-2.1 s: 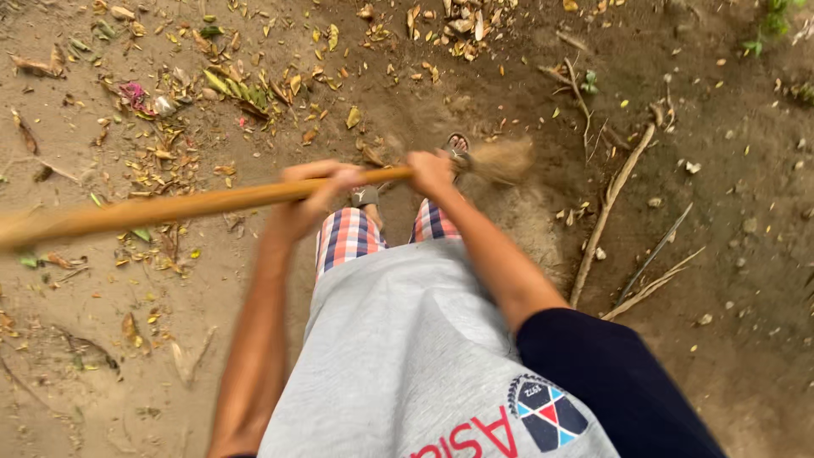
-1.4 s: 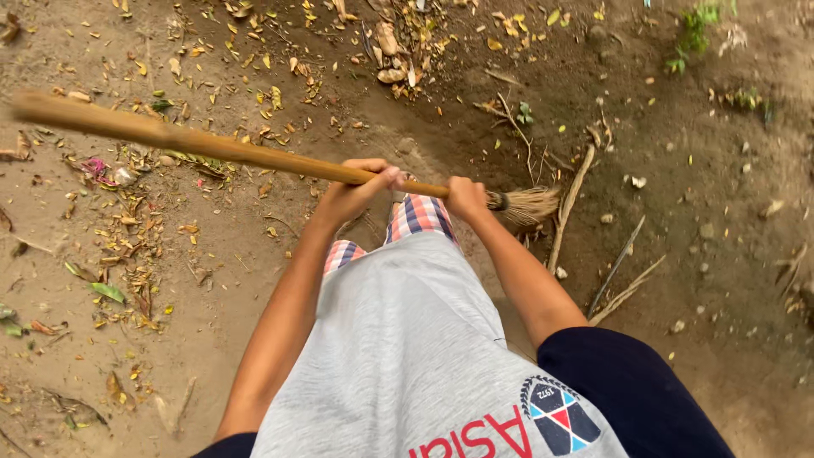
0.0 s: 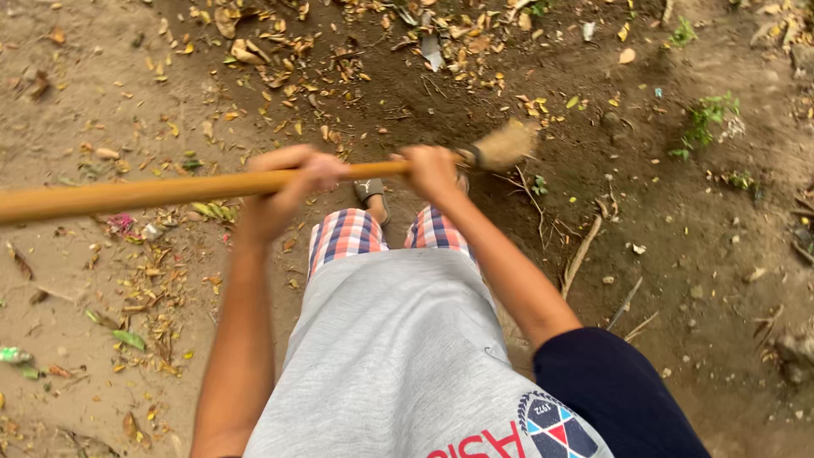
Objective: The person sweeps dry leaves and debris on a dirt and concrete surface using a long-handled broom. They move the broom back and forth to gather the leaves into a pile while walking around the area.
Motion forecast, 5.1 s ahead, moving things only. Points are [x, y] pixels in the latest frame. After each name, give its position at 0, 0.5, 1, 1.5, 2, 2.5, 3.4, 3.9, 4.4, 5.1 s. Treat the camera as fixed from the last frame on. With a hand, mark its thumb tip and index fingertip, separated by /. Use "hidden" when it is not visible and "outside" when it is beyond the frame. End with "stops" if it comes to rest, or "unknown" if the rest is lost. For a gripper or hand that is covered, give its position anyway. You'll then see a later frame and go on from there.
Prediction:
long-handled wooden broom: [350, 172] [340, 165] [492, 145] [445, 82] [563, 22] outside outside outside outside outside
left hand: [322, 164]/[328, 183] [341, 178]/[345, 175] [580, 128]/[576, 137] [524, 59]/[514, 96] outside outside outside outside outside outside
right hand: [391, 159]/[406, 167] [354, 132]/[357, 133] [547, 143]/[552, 147] [427, 59]/[430, 61] [620, 50]/[621, 64] outside outside outside outside outside

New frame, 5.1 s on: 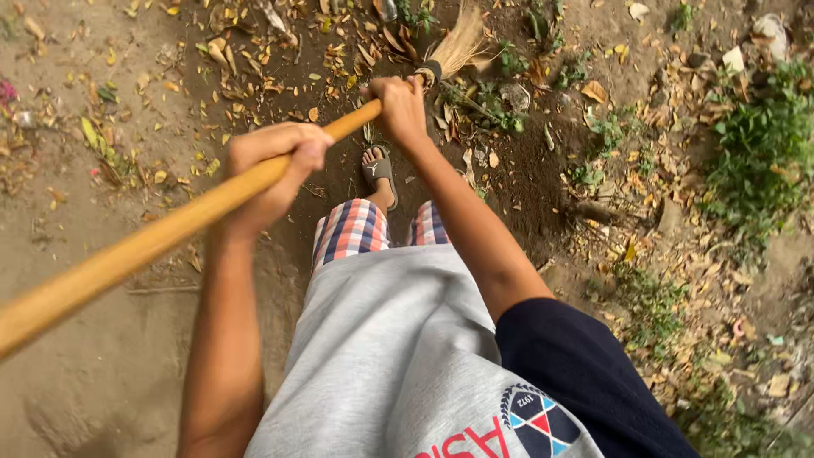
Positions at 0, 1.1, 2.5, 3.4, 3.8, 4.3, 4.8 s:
long-handled wooden broom: [320, 137] [259, 175] [337, 34] outside outside outside outside
left hand: [317, 147]/[322, 148] [238, 144]/[247, 168] outside outside outside outside outside
right hand: [365, 99]/[369, 99] [328, 175]/[335, 180] [361, 29]/[365, 30] outside/[484, 6] outside outside outside

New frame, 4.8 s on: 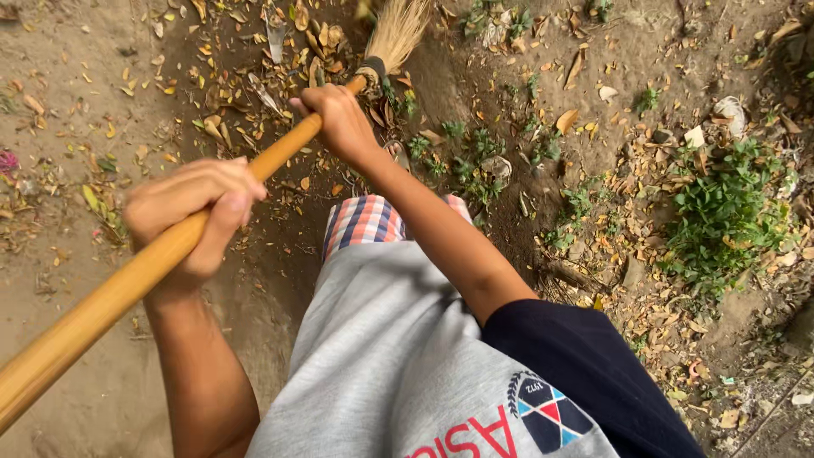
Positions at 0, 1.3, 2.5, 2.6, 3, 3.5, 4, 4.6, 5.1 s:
long-handled wooden broom: [267, 163] [512, 171] [582, 57] [556, 77] [500, 22] [601, 44] outside outside outside
left hand: [234, 185]/[239, 212] [615, 169]/[599, 179] outside/[675, 19] [687, 37]/[669, 57] outside outside/[726, 2] outside outside outside
right hand: [296, 108]/[311, 114] [570, 180]/[564, 173] [586, 83]/[587, 67] [613, 93]/[607, 88] [495, 27]/[485, 21] [656, 53]/[662, 48] outside outside outside

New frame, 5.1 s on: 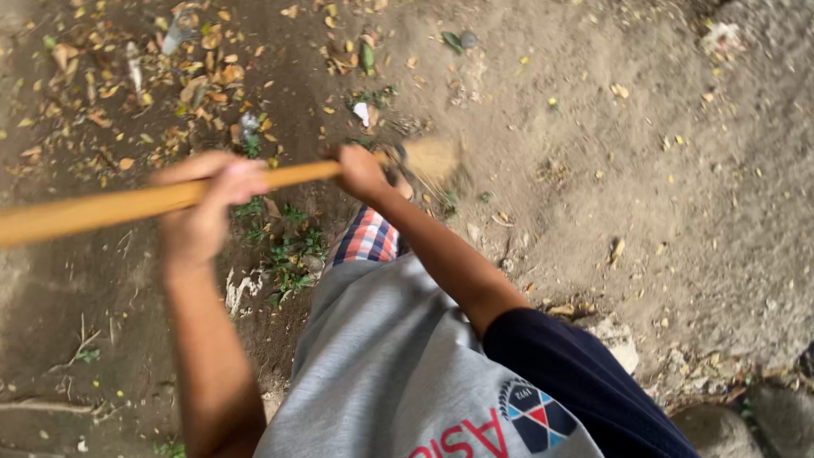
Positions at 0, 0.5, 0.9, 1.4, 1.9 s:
long-handled wooden broom: [280, 177] [303, 146] [240, 78] [362, 56] [386, 187]
left hand: [236, 165]/[251, 166] [336, 113]/[346, 133] [162, 40]/[187, 52] outside [392, 211]/[415, 226]
right hand: [332, 175]/[323, 155] [416, 146]/[411, 138] [313, 56]/[303, 50] [437, 59]/[435, 53] [372, 110]/[360, 107]

